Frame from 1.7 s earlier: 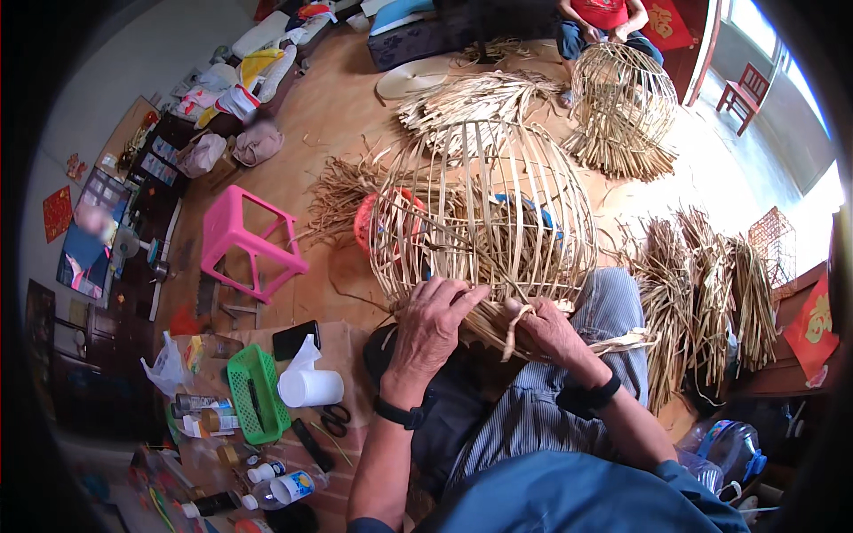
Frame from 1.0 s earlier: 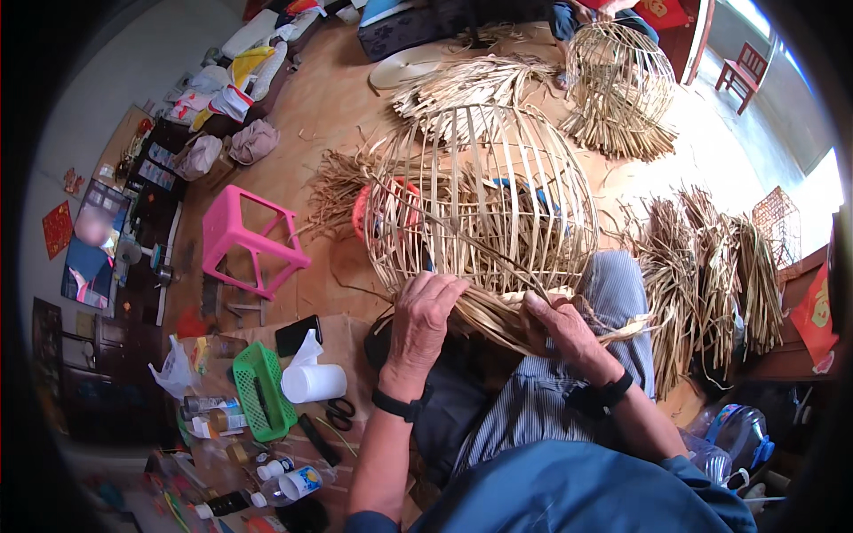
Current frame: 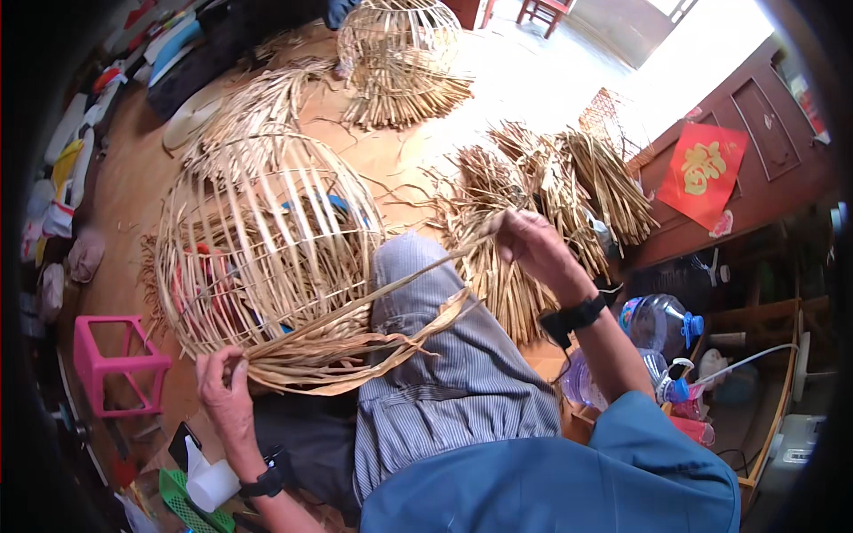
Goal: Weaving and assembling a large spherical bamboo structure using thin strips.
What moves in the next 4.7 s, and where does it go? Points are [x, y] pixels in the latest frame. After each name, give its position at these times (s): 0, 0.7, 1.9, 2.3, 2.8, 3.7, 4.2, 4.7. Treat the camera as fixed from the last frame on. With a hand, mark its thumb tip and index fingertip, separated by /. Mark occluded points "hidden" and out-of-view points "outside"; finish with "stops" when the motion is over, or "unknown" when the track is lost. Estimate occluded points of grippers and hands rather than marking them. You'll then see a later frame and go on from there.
spherical bamboo basket frame: [267, 253] [261, 266] [258, 265] [260, 263] [277, 247] [247, 272] stops
long dried straw strands: [420, 273] [498, 267] [511, 252] [610, 194] [560, 203] [396, 235] [402, 315] [412, 317]
left hand: [241, 365]/[235, 354] [228, 370]/[219, 370] [229, 375]/[217, 376] [230, 371]/[220, 373] [303, 332]/[300, 315] [405, 337]/[431, 361] [387, 375]/[411, 400] [333, 417]/[355, 436]
right hand: [515, 209]/[498, 228] [516, 276]/[518, 273] [526, 280]/[533, 284] [620, 181]/[616, 194] [571, 160]/[554, 166] [406, 232]/[390, 238] [430, 228]/[411, 233] [495, 204]/[494, 173]

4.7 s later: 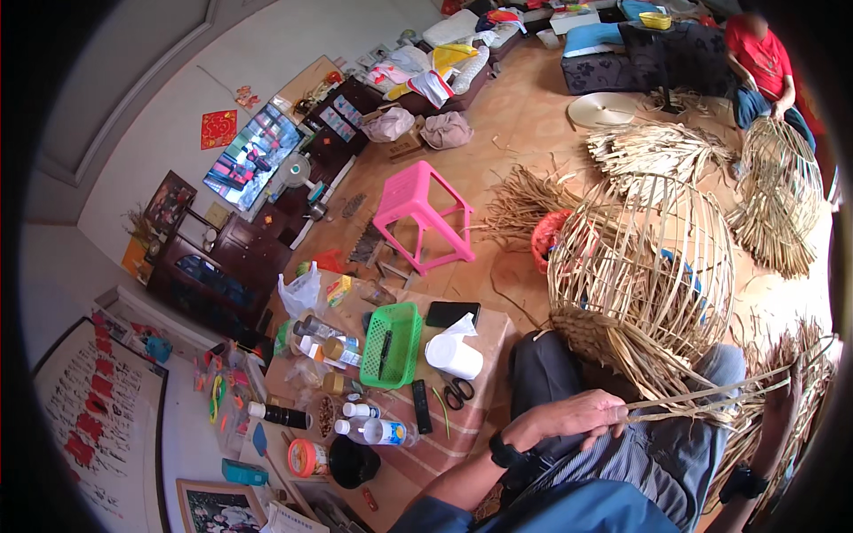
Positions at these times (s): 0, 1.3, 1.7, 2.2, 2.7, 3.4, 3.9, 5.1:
long dried straw strands: [700, 402] [659, 390] [661, 361] [679, 343] [677, 359] stops
left hand: [631, 409]/[612, 434] [620, 378]/[619, 371] [614, 345]/[617, 324] [606, 316]/[618, 291] [609, 320]/[615, 312] [611, 321]/[627, 298] [609, 320]/[624, 314] [610, 340]/[623, 326]
right hand: [779, 379]/[793, 356] [629, 389]/[638, 377] [638, 352]/[641, 345] [627, 309]/[637, 310] [619, 332]/[630, 330] [659, 367]/[663, 352] [619, 379]/[638, 356] [645, 342]/[639, 356]

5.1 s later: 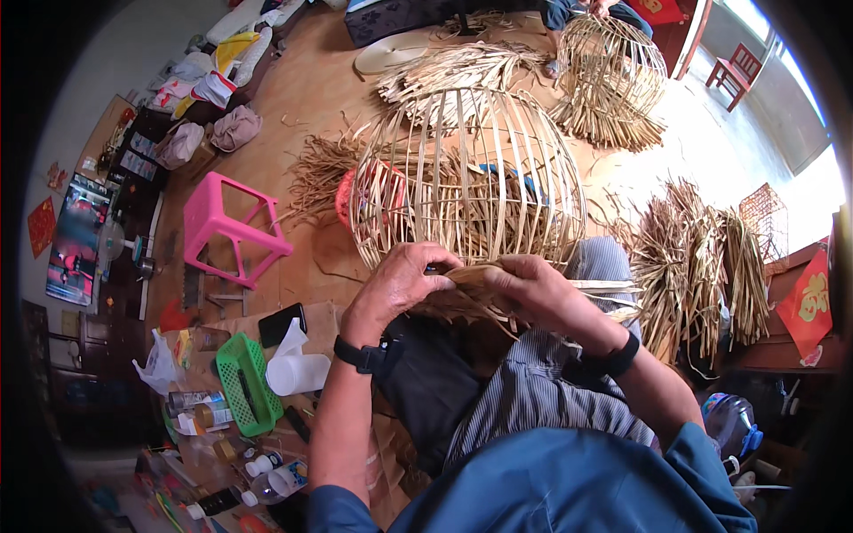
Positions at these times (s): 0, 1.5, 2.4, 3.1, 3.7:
spherical bamboo basket frame: [468, 197] [448, 211] [451, 204] [451, 207] [448, 200]
long dried straw strands: [533, 280] [533, 232] [495, 180] [488, 201] [488, 217]
left hand: [449, 287]/[457, 267] [457, 272]/[464, 254] [472, 249]/[468, 247] [491, 253]/[483, 255] [482, 254]/[473, 259]
right hand: [490, 277]/[490, 294] [549, 280]/[547, 272] [475, 209]/[480, 225] [488, 231]/[484, 219] [510, 257]/[519, 243]

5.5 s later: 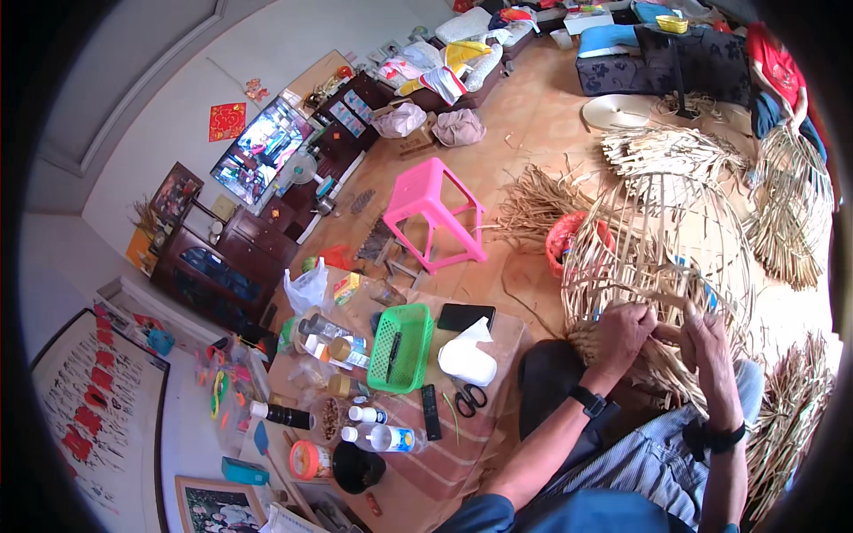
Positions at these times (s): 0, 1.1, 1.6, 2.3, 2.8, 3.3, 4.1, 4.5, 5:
long dried straw strands: [669, 297] [665, 346] [677, 344] [659, 371] [692, 360] [692, 383] [685, 369] stops
left hand: [653, 312]/[641, 324] [647, 326]/[634, 334] [639, 326]/[626, 333] [636, 327]/[627, 327] [629, 324]/[614, 334] [632, 319]/[614, 330] [623, 336]/[635, 327] [632, 336]/[636, 330] [635, 336]/[637, 331]
right hand: [693, 308]/[693, 354] [669, 370]/[655, 400] [698, 372]/[684, 383] [671, 412]/[668, 422] [747, 402]/[740, 407] [777, 422]/[769, 418] [625, 374]/[637, 354] [627, 372]/[630, 349] [631, 370]/[633, 355]

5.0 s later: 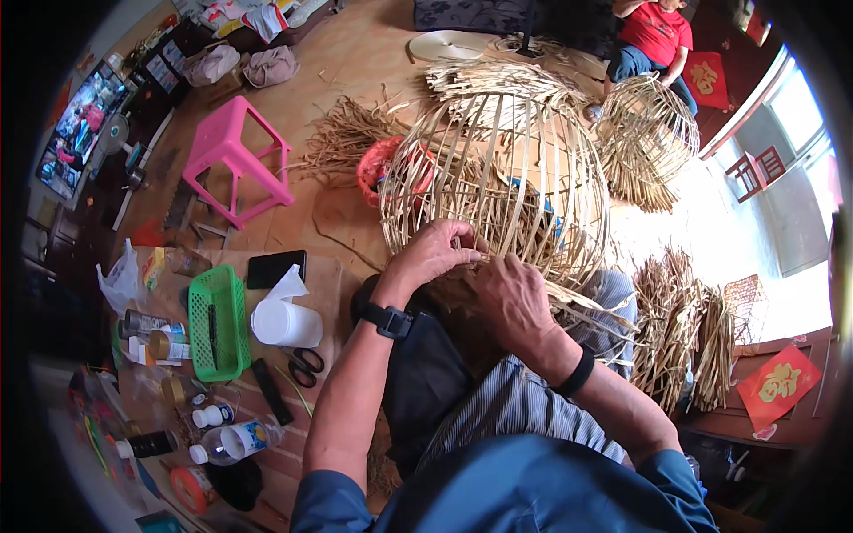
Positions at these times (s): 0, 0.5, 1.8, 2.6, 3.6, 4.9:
long dried straw strands: [549, 293] [543, 289] [543, 287] [544, 294] [532, 288] [512, 225]
left hand: [480, 259]/[480, 253] [482, 260]/[482, 251] [476, 261]/[477, 255] [479, 261]/[480, 250] [487, 259]/[486, 247] [486, 254]/[497, 228]
right hand: [483, 297]/[483, 280] [476, 316]/[485, 299] [493, 267]/[506, 262] [502, 292]/[505, 282] [494, 276]/[500, 274] [508, 252]/[512, 243]

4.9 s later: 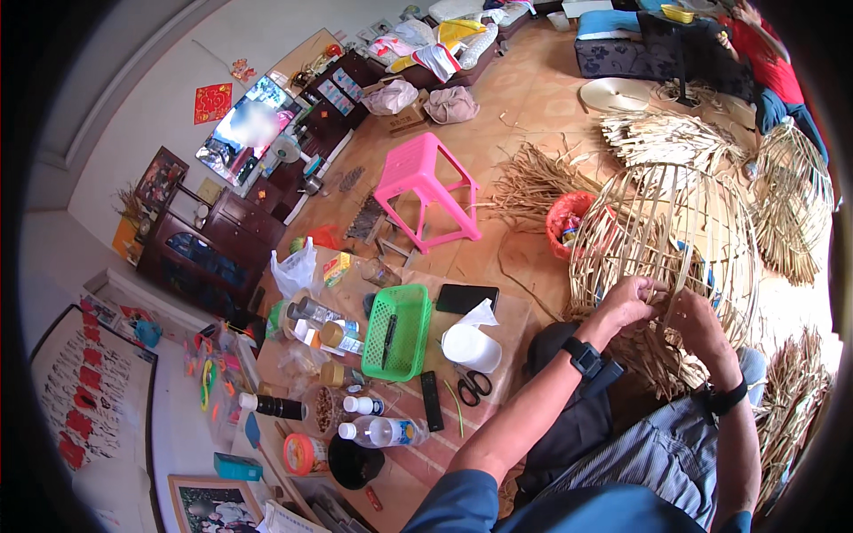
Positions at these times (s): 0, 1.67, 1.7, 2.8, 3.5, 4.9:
long dried straw strands: [677, 293] [677, 314] [677, 315] [695, 292] [739, 281] [691, 286]
left hand: [652, 317]/[664, 294] [663, 304]/[658, 304] [663, 305]/[658, 305] [662, 305]/[654, 308] [652, 304]/[648, 308] [658, 308]/[644, 316]
right hand: [670, 318]/[675, 310] [674, 335]/[685, 326] [674, 338]/[685, 327] [724, 273]/[723, 268] [812, 266]/[812, 253] [681, 314]/[679, 315]

